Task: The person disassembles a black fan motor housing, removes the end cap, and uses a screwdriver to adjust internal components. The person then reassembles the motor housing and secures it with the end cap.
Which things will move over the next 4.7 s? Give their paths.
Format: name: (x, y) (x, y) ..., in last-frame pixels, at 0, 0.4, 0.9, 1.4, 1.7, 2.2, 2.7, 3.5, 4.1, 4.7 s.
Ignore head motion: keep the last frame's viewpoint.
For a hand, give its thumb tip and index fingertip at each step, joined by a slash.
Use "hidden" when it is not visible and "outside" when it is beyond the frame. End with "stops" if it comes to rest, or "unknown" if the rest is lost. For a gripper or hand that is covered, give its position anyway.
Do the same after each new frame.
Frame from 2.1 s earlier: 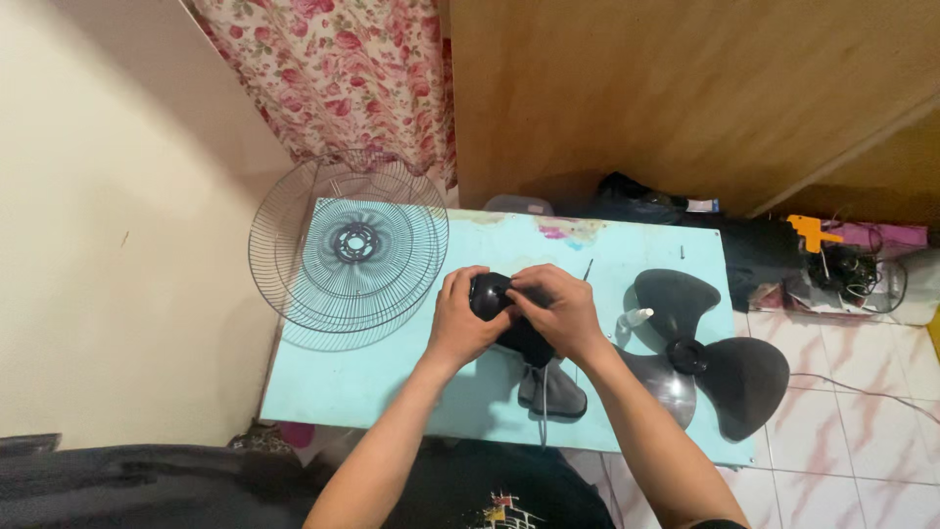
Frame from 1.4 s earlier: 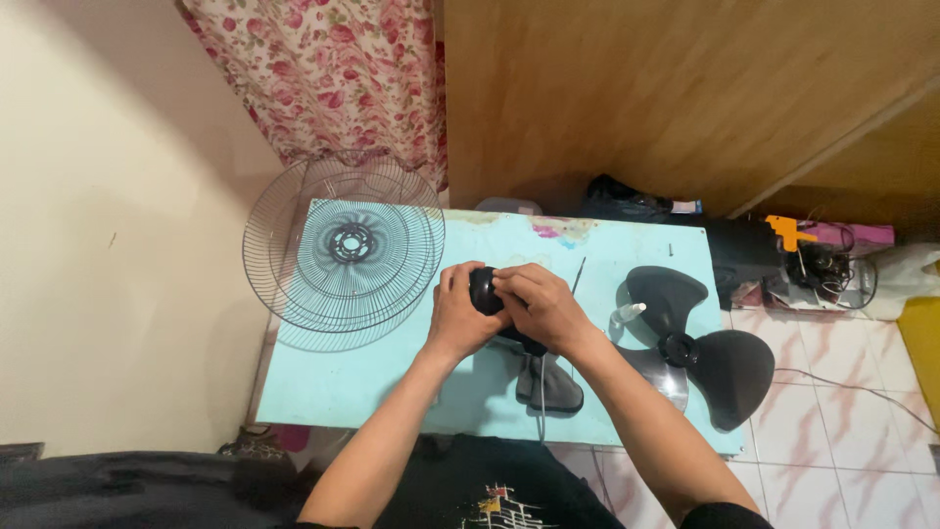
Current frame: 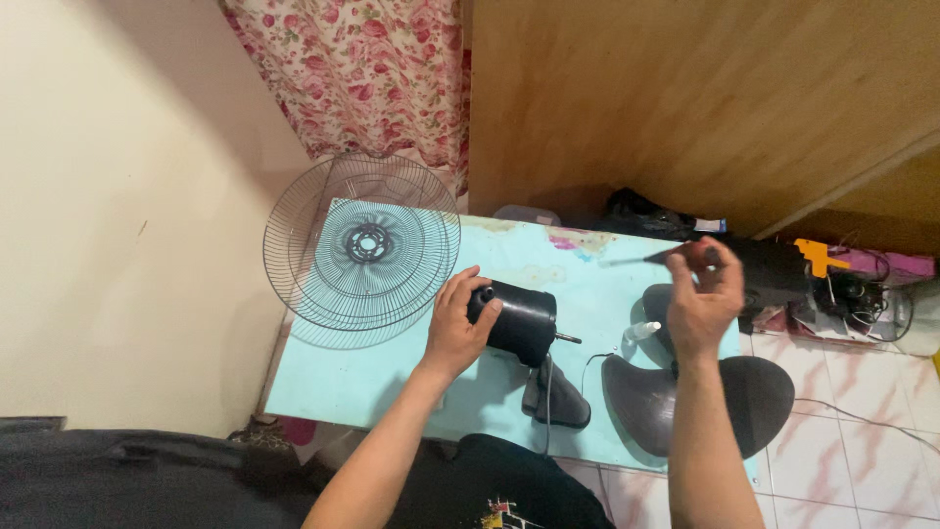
red and black screwdriver: (668, 257) (604, 264) (554, 268) (547, 258) (537, 254) (546, 258) (540, 248) (560, 242) (553, 240) (549, 244)
right hand: (677, 259)/(699, 245) (641, 262)/(661, 221) (561, 279)/(583, 219) (524, 272)/(553, 236) (539, 258)/(579, 206) (564, 250)/(584, 218) (568, 243)/(584, 221) (567, 235)/(587, 208) (574, 238)/(595, 214) (573, 243)/(588, 217)

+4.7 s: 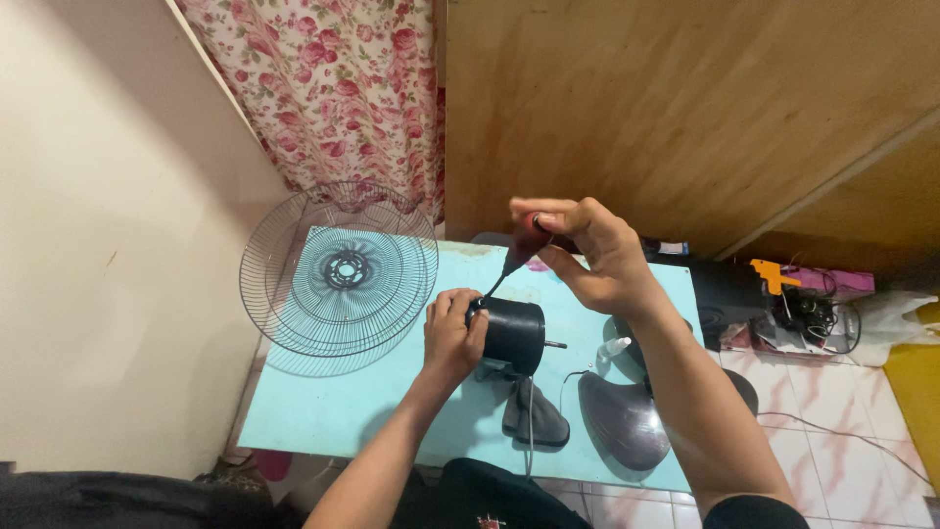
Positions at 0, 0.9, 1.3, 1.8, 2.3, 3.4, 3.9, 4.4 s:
red and black screwdriver: (517, 257) (517, 256) (524, 257) (519, 256) (522, 260) (524, 273) (566, 256) (572, 272)
right hand: (541, 260)/(552, 236) (540, 258)/(556, 234) (553, 251)/(564, 224) (542, 256)/(553, 228) (537, 256)/(560, 219) (526, 280)/(545, 243) (594, 239)/(640, 211) (572, 286)/(600, 266)

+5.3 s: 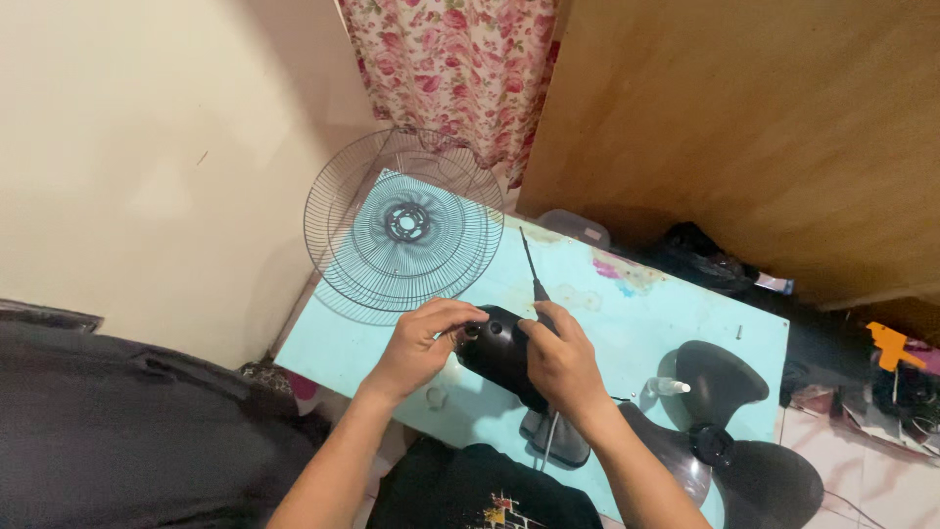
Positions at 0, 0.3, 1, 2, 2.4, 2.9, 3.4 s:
black fan motor housing: (507, 353) (501, 351) (506, 358) (509, 353) (512, 354) (529, 361) (544, 368)
red and black screwdriver: (540, 295) (543, 296) (550, 303) (548, 299) (549, 299) (552, 294) (591, 331)
small black knob cap: (470, 329) (445, 318) (442, 335) (444, 315) (470, 347) (521, 327) hidden
left hand: (469, 334)/(483, 317) (448, 330)/(449, 309) (443, 341)/(442, 325) (455, 333)/(449, 306) (473, 349)/(475, 330) (527, 338)/(519, 322) (531, 340)/(536, 322)
right hand: (536, 336)/(524, 319) (537, 336)/(526, 322) (547, 339)/(537, 329) (545, 341)/(535, 331) (547, 340)/(537, 328) (557, 330)/(552, 318) (615, 336)/(607, 340)

